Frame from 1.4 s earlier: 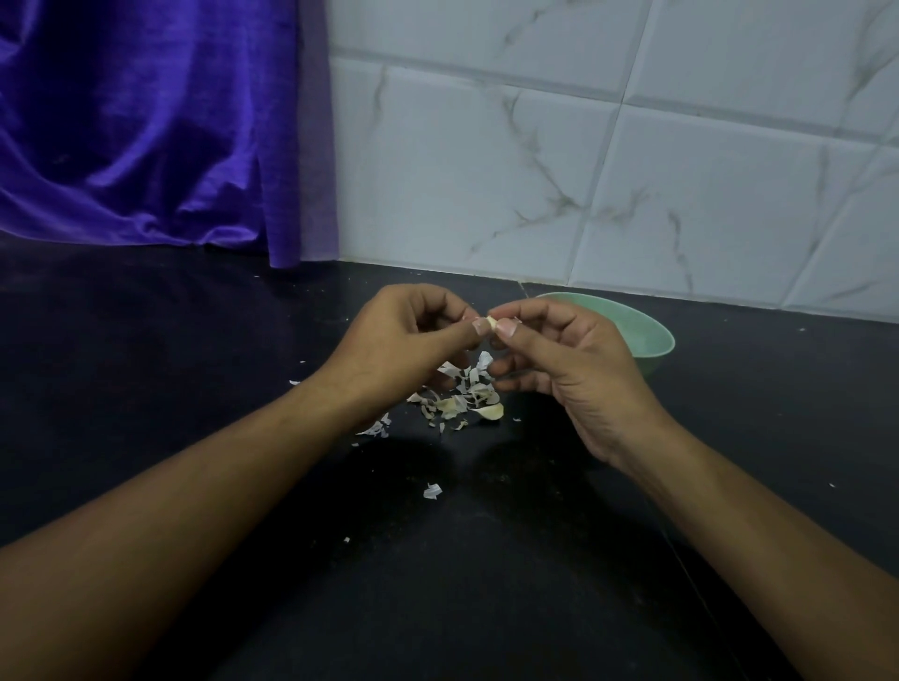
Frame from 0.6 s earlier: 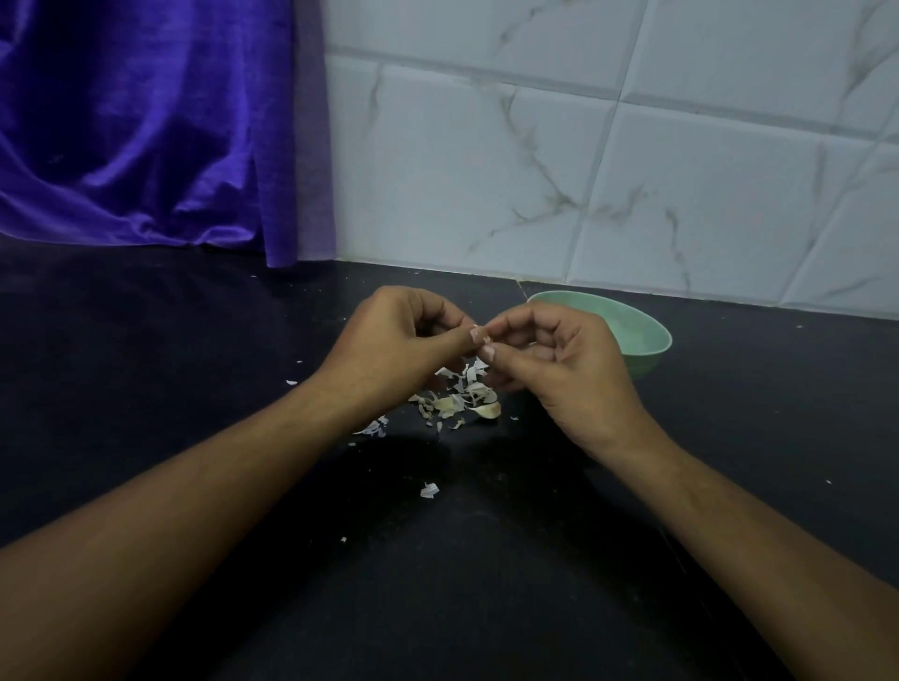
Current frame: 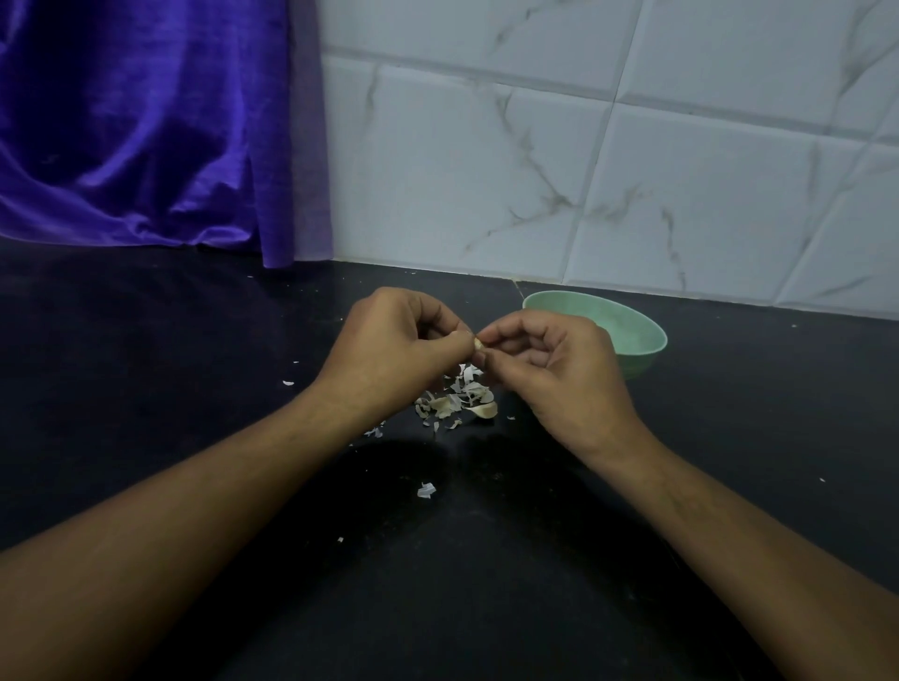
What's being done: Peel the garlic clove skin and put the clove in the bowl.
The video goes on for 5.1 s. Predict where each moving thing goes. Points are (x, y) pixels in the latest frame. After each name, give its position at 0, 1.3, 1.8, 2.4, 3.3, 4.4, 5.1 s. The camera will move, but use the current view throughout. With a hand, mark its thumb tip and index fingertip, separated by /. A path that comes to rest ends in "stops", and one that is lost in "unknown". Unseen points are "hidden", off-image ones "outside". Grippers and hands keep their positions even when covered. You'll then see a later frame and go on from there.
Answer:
garlic clove: (478, 343) (484, 329) (481, 334) (490, 318) (485, 332) stops
left hand: (468, 339)/(474, 349) (471, 316)/(467, 343) (471, 330)/(469, 346) (447, 335)/(451, 352) (477, 326)/(472, 344) (455, 320)/(437, 354) (463, 338)/(478, 334)
right hand: (476, 354)/(480, 343) (487, 342)/(480, 328) (485, 343)/(481, 332) (498, 327)/(489, 317) (491, 338)/(487, 328) (495, 335)/(490, 317) (492, 341)/(493, 333)

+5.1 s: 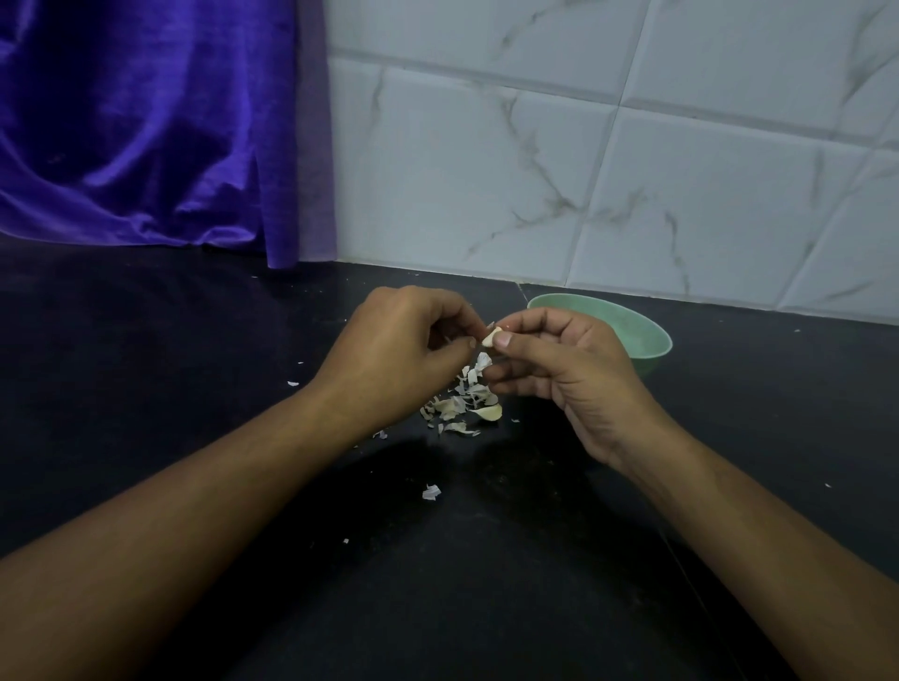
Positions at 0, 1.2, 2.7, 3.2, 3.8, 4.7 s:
left hand: (468, 340)/(484, 336) (478, 326)/(472, 321) (484, 334)/(486, 345) (484, 341)/(472, 357) (474, 339)/(465, 361) (472, 320)/(481, 342)
right hand: (497, 344)/(498, 335) (501, 345)/(525, 338) (502, 341)/(501, 330) (496, 348)/(494, 347) (497, 335)/(487, 327) (499, 341)/(495, 329)

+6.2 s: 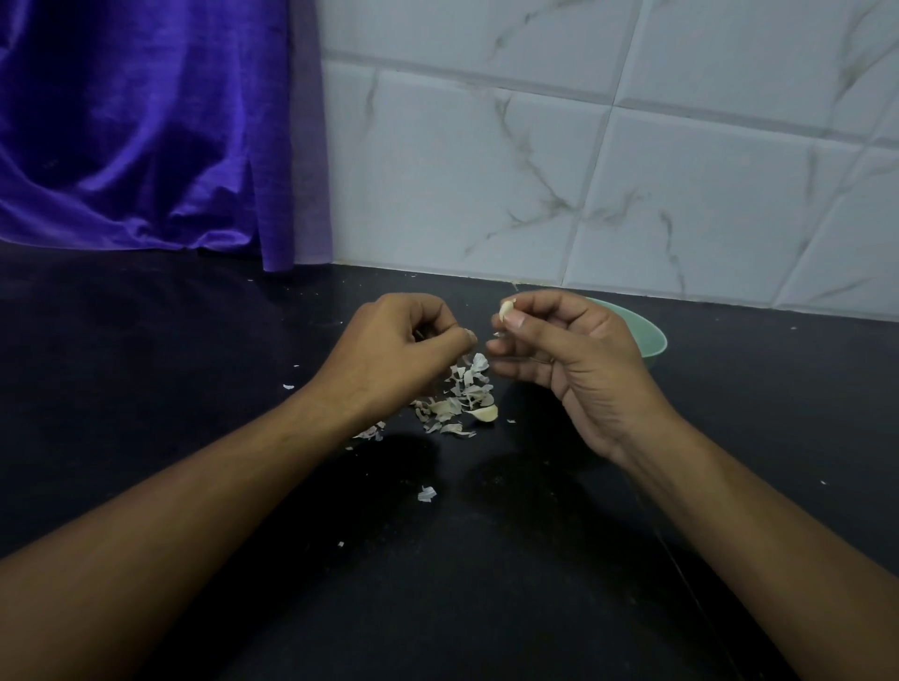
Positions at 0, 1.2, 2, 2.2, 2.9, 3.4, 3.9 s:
garlic clove: (507, 309) (508, 316) (494, 328) (506, 316) (517, 322) (507, 324) hidden
left hand: (468, 333)/(454, 356) (482, 334)/(463, 339) (482, 344)/(481, 320) (457, 338)/(478, 330) (481, 330)/(475, 333) (469, 313)/(441, 347) (494, 330)/(480, 344)
right hand: (507, 322)/(507, 311) (510, 322)/(515, 308) (505, 331)/(505, 322) (514, 322)/(513, 312) (516, 331)/(523, 312) (504, 336)/(507, 317) (485, 365)/(490, 339)

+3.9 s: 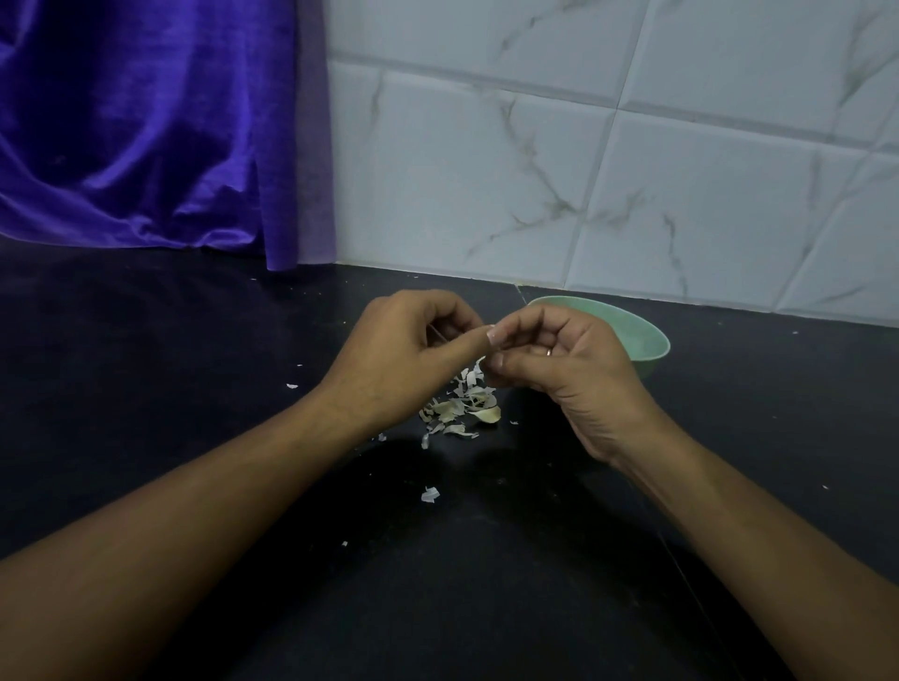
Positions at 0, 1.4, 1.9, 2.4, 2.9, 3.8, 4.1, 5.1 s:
garlic clove: hidden (489, 331) (493, 329) (495, 332) (492, 333) (503, 319) (528, 305) hidden
left hand: (498, 332)/(484, 345) (483, 330)/(479, 338) (483, 330)/(486, 315) (489, 331)/(479, 330) (483, 337)/(480, 331) (487, 335)/(484, 337) (476, 339)/(473, 329) (469, 329)/(475, 327)
right hand: (489, 367)/(494, 340) (497, 347)/(486, 334) (502, 339)/(488, 330) (499, 350)/(492, 334) (500, 348)/(489, 336) (510, 328)/(487, 311) (532, 313)/(523, 297) (590, 304)/(587, 296)

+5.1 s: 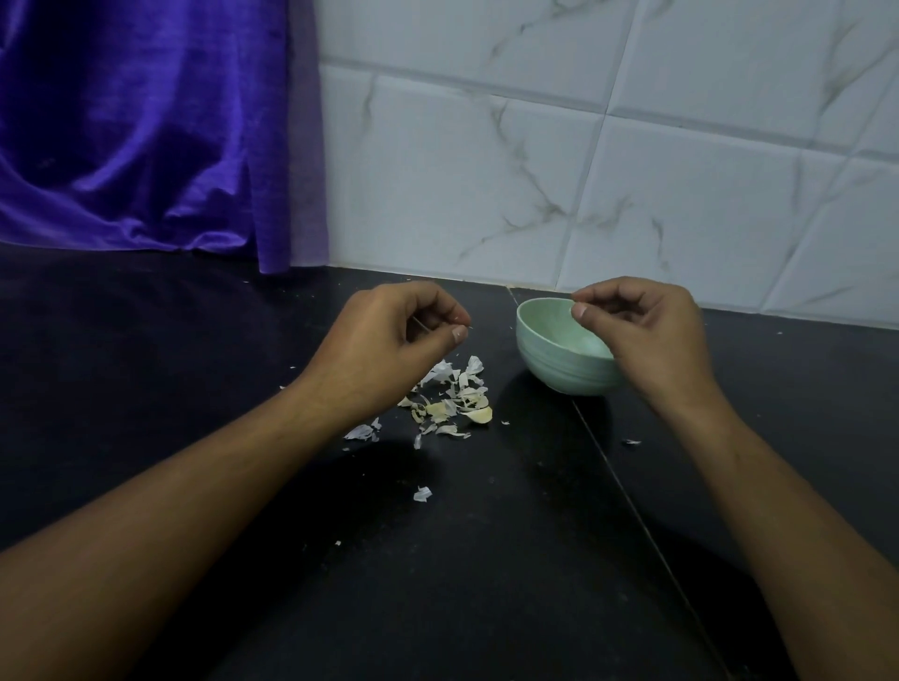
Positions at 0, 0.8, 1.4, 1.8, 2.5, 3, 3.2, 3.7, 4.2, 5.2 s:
garlic clove: (480, 416) (480, 416) (471, 377) (478, 364) (476, 363) (468, 379) (471, 385) (473, 375) (475, 345) (461, 316)
left hand: (460, 331)/(466, 329) (458, 316)/(428, 370) (468, 356)/(463, 368) (468, 348)/(453, 365) (472, 367)/(476, 364) (467, 379)/(469, 374) (465, 384)/(469, 381) (465, 378)/(477, 372) (476, 356)/(476, 343) (459, 329)/(469, 312)
right hand: (579, 306)/(576, 298) (473, 397)/(471, 381) (475, 384)/(474, 378) (483, 371)/(474, 357) (487, 364)/(481, 358) (480, 382)/(476, 387) (482, 390)/(481, 394) (486, 381)/(487, 384) (492, 347)/(486, 352) (476, 374)/(493, 367)

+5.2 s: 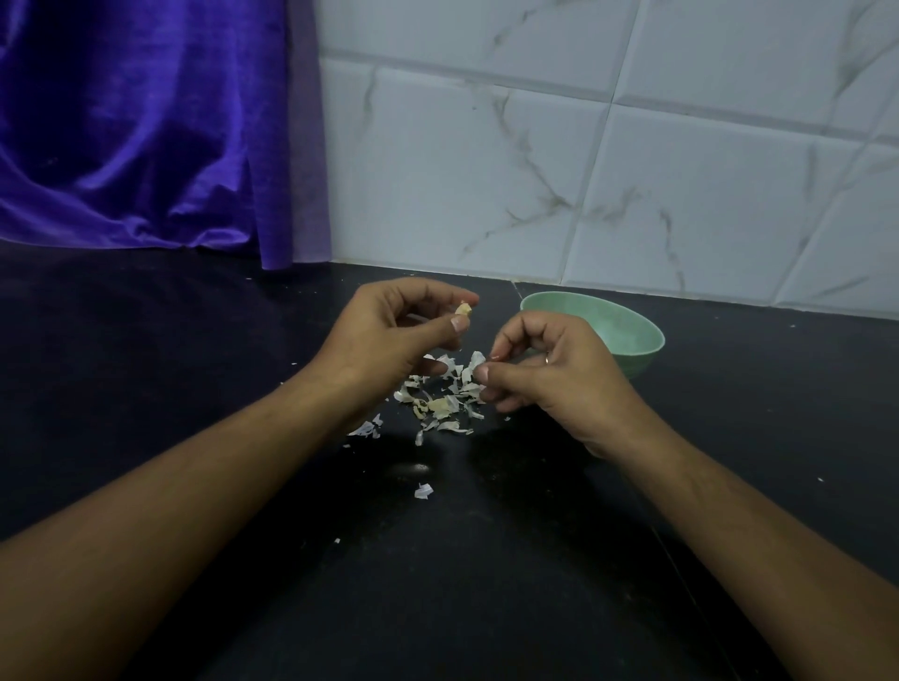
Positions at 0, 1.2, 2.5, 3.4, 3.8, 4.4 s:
garlic clove: (462, 310) (484, 333) (476, 319) (492, 337) (474, 301) (487, 329)
left hand: (461, 324)/(471, 306) (488, 349)/(480, 334) (471, 329)/(480, 315) (489, 349)/(483, 343) (467, 316)/(474, 290) (476, 335)/(483, 319)
right hand: (478, 369)/(496, 362) (497, 333)/(492, 337) (498, 326)/(499, 328) (500, 338)/(499, 339) (499, 345)/(492, 349) (496, 331)/(495, 333)

